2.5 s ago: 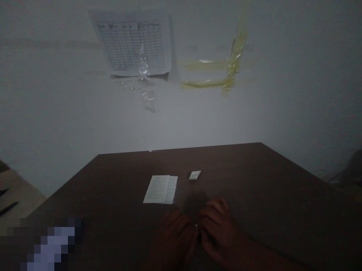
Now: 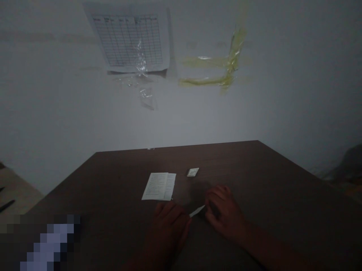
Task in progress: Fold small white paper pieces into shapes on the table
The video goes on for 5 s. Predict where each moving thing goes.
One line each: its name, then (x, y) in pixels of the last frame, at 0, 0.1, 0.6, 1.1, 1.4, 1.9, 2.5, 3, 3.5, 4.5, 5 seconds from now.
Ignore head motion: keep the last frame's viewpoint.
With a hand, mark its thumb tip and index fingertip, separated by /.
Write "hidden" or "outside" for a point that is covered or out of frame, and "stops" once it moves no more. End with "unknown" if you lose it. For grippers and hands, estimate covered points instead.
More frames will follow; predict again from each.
small white paper piece: (196, 212) (198, 214) (195, 218) (197, 213) (194, 218) (194, 211) (196, 219) (196, 207) (194, 217) (194, 217) (196, 214)
left hand: (184, 215)/(189, 224) (187, 218)/(191, 227) (190, 222)/(193, 232) (186, 215)/(190, 223) (191, 222)/(193, 232) (180, 211)/(187, 216) (189, 226)/(192, 227) (170, 210)/(174, 210) (188, 226)/(191, 230) (185, 222)/(188, 228) (185, 222)/(188, 230)
right hand: (210, 206)/(207, 207) (208, 212)/(202, 210) (204, 220)/(200, 223) (209, 211)/(203, 209) (201, 223)/(199, 228) (210, 207)/(205, 203) (198, 224)/(195, 230) (204, 209)/(202, 214) (197, 224)/(199, 230) (202, 218)/(195, 219) (208, 211)/(204, 210)

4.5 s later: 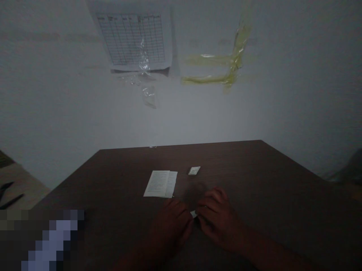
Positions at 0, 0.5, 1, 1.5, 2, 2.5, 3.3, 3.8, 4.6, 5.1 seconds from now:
small white paper piece: (194, 214) (197, 210) (195, 216) (196, 212) (194, 210) (194, 207) (195, 205) (194, 206) (191, 209) (190, 211)
left hand: (186, 218)/(189, 224) (186, 218)/(188, 225) (190, 223)/(193, 230) (182, 215)/(186, 222) (177, 208)/(184, 210) (180, 228)/(188, 230) (188, 238)/(199, 221) (186, 236)/(200, 220) (178, 220)/(188, 220) (175, 224)/(190, 220)
right hand: (202, 214)/(196, 215) (209, 208)/(204, 207) (203, 222)/(197, 225) (210, 209)/(206, 210) (204, 215)/(198, 213) (206, 209)/(204, 213) (203, 202)/(202, 204) (204, 210)/(198, 212) (201, 226)/(192, 218) (200, 238)/(187, 219)

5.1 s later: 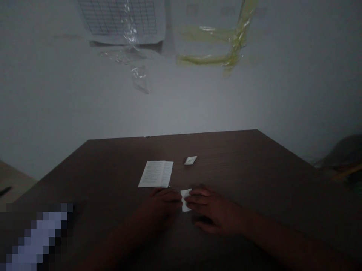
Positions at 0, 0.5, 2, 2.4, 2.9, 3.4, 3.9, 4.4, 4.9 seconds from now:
right hand: (195, 224)/(183, 208) (194, 229)/(183, 209) (192, 231)/(181, 204) (192, 229)/(181, 203) (193, 230)/(181, 205) (192, 231)/(180, 205) (192, 231)/(179, 206) (192, 231)/(180, 207) (192, 228)/(181, 205)

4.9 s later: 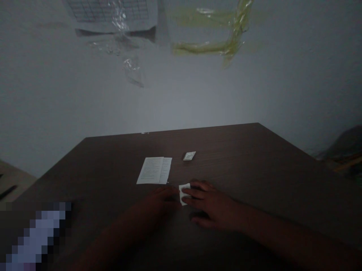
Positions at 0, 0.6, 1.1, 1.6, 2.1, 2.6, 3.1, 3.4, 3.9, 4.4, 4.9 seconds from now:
small white paper piece: (184, 194) (183, 195) (184, 195) (184, 195) (186, 194) (188, 199) stops
left hand: (170, 212)/(184, 213) (165, 207)/(182, 202) (165, 204)/(183, 197) (168, 206)/(182, 199) (179, 200)/(182, 199) (183, 206)/(184, 206) stops
right hand: (191, 224)/(180, 202) (191, 224)/(181, 204) (191, 224)/(180, 204) (190, 218)/(181, 205) (193, 196)/(186, 197) (190, 208)/(190, 205) (192, 196)/(192, 197) (197, 205)/(191, 196) (195, 200)/(193, 198) (194, 188)/(194, 190) (196, 201)/(196, 192)

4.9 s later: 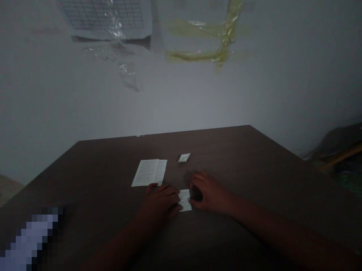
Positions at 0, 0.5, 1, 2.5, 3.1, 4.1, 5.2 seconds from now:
left hand: (175, 206)/(179, 204) (175, 206)/(179, 205) (176, 206)/(180, 205) (177, 206)/(185, 200) (180, 208)/(183, 208) (168, 200)/(173, 198) (177, 205)/(182, 204)
right hand: (191, 201)/(191, 192) (193, 208)/(194, 197) (191, 189)/(194, 187) (189, 205)/(183, 201) (188, 206)/(188, 209) (192, 196)/(189, 199) (188, 204)/(184, 207)

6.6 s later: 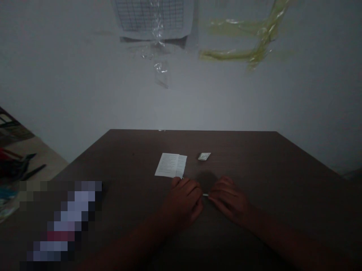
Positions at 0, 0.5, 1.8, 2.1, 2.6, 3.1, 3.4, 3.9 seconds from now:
small white paper piece: (205, 195) (206, 193) (207, 194) (208, 195) (207, 189) (209, 192) (206, 187) (209, 196)
left hand: (197, 196)/(201, 197) (197, 196)/(201, 197) (208, 201)/(207, 205) (205, 199)/(206, 205) (200, 194)/(204, 197) (204, 199)/(209, 204) (199, 192)/(204, 196) (206, 199)/(207, 203)
right hand: (211, 196)/(208, 199) (213, 194)/(209, 197) (214, 197)/(211, 201) (216, 193)/(214, 197) (217, 189)/(214, 189) (216, 192)/(213, 197) (217, 187)/(215, 189) (215, 196)/(213, 200)

